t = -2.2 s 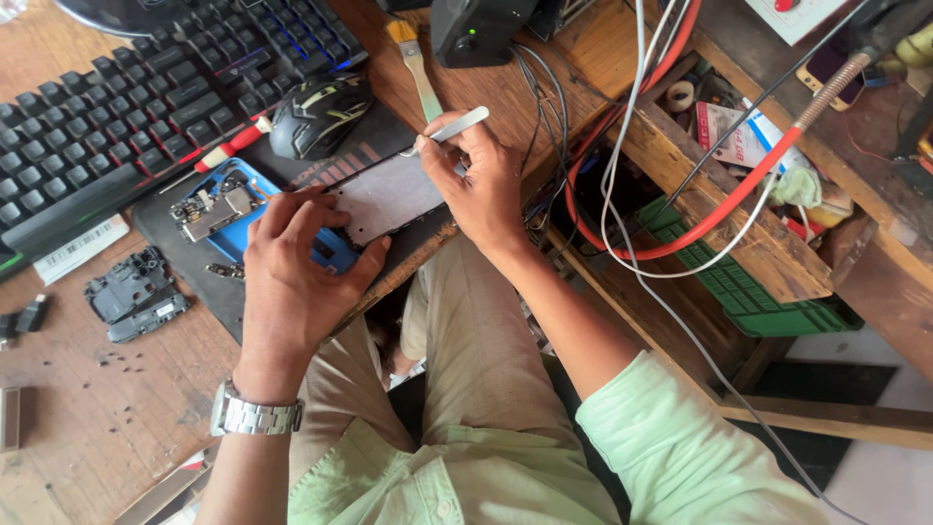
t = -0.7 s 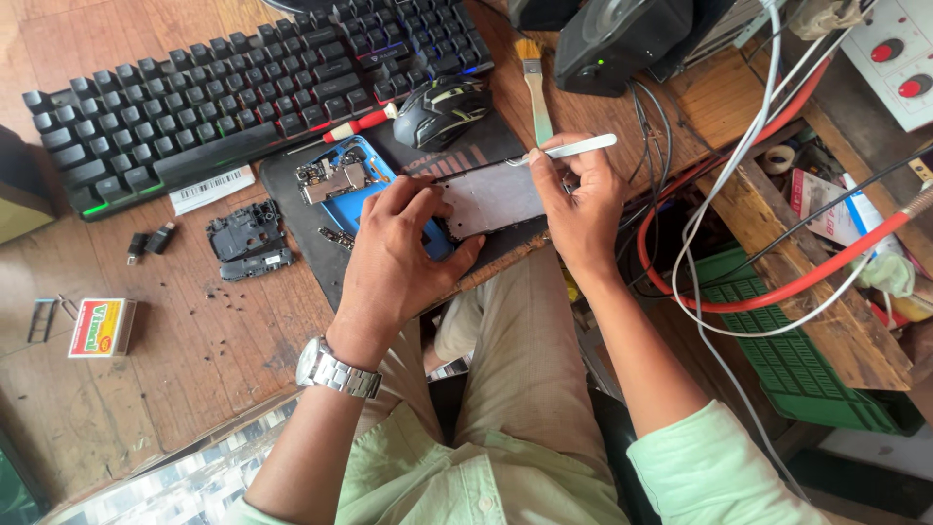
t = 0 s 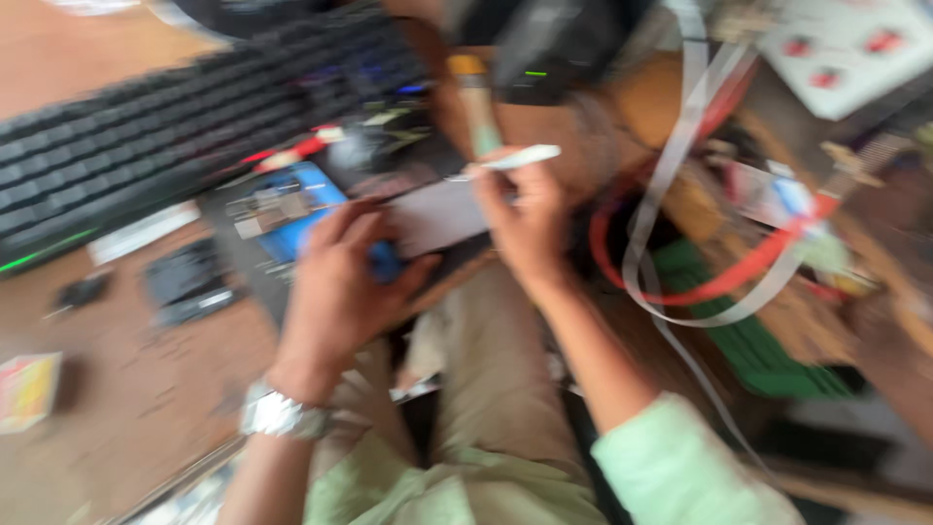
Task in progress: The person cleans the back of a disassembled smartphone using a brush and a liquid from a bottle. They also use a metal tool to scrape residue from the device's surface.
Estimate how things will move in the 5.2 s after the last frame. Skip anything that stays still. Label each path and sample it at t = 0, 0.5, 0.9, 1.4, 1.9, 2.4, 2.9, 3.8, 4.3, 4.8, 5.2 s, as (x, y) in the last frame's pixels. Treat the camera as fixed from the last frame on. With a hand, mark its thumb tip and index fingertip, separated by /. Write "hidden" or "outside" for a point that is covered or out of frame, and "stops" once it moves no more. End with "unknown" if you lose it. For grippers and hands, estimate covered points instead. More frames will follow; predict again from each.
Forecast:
metal tweezers: (510, 160) (511, 155) (512, 154) (512, 153) (509, 156) (508, 156) (512, 157) (488, 157) (515, 152) (490, 148) (474, 147)
left hand: (428, 258)/(397, 228) (434, 256)/(406, 229) (431, 257)/(403, 228) (432, 256)/(403, 227) (425, 256)/(397, 227) (426, 258)/(398, 230) (428, 260)/(397, 229) (428, 265)/(401, 241) stops
right hand: (479, 166)/(487, 158) (486, 163)/(495, 153) (484, 163)/(494, 155) (485, 162)/(493, 153) (481, 166)/(488, 155) (479, 167)/(487, 156) (485, 165)/(495, 157) (468, 165)/(477, 159) (497, 157)/(503, 150) (479, 160)/(482, 151) (465, 161)/(468, 152)

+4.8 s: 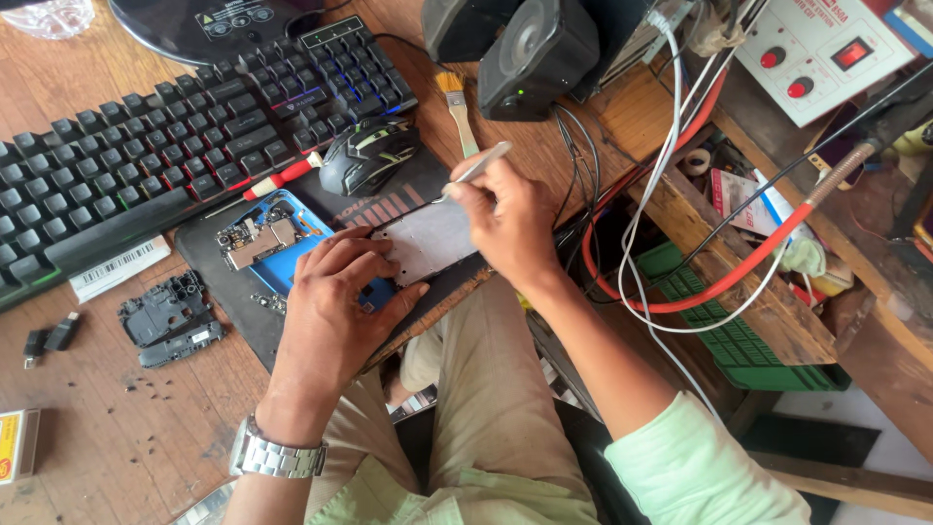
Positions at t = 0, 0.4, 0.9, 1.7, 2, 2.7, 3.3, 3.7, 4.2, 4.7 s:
metal tweezers: (472, 171) (456, 171) (429, 180) (431, 181) (442, 179) (423, 186) (426, 189) (442, 177) (511, 150) (524, 156)
right hand: (461, 183)/(464, 174) (448, 185)/(451, 176) (417, 196)/(424, 187) (414, 197)/(421, 191) (418, 191)/(423, 185) (410, 199)/(417, 192) (411, 204)/(416, 194) (421, 193)/(428, 184) (494, 163)/(499, 153) (501, 170)/(505, 164)

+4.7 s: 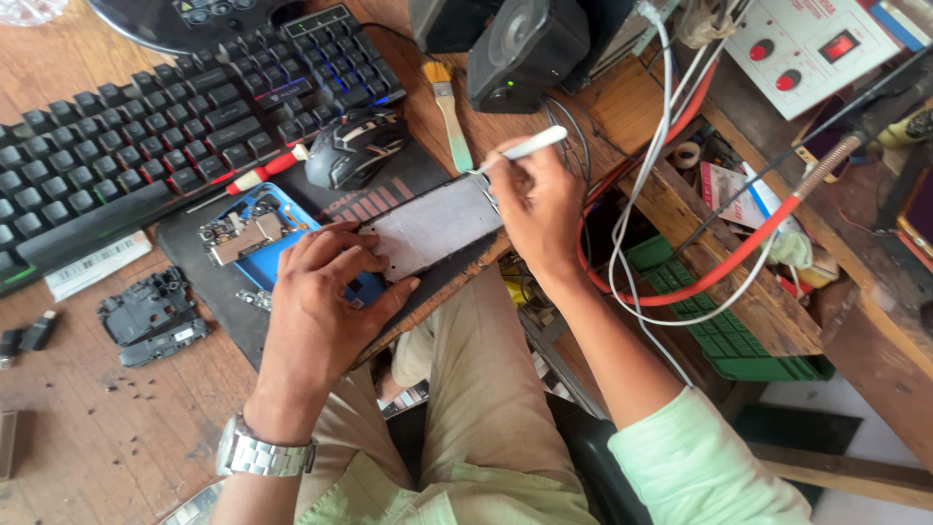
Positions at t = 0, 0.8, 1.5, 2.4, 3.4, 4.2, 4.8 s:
metal tweezers: (520, 149) (522, 154) (482, 159) (440, 163) (411, 180) (458, 165) (522, 153)
right hand: (496, 163)/(501, 157) (504, 164)/(508, 160) (469, 174)/(473, 166) (448, 177)/(452, 167) (420, 190)/(424, 183) (464, 180)/(469, 164) (524, 158)/(530, 148)

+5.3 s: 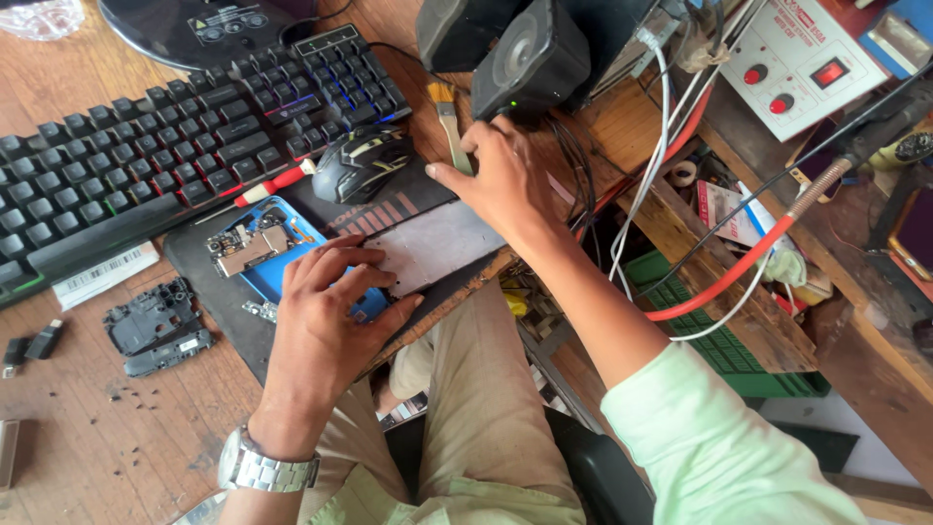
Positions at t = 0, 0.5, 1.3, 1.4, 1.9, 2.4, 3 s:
small paintbrush with pale green handle: (450, 128) (481, 129) (496, 184) (438, 213) (405, 227) (459, 211) (510, 168)
right hand: (441, 167)/(469, 155) (501, 126)/(500, 118) (543, 192)/(507, 178) (505, 214)/(467, 207) (483, 223)/(435, 217) (517, 201)/(476, 202) (551, 184)/(502, 168)

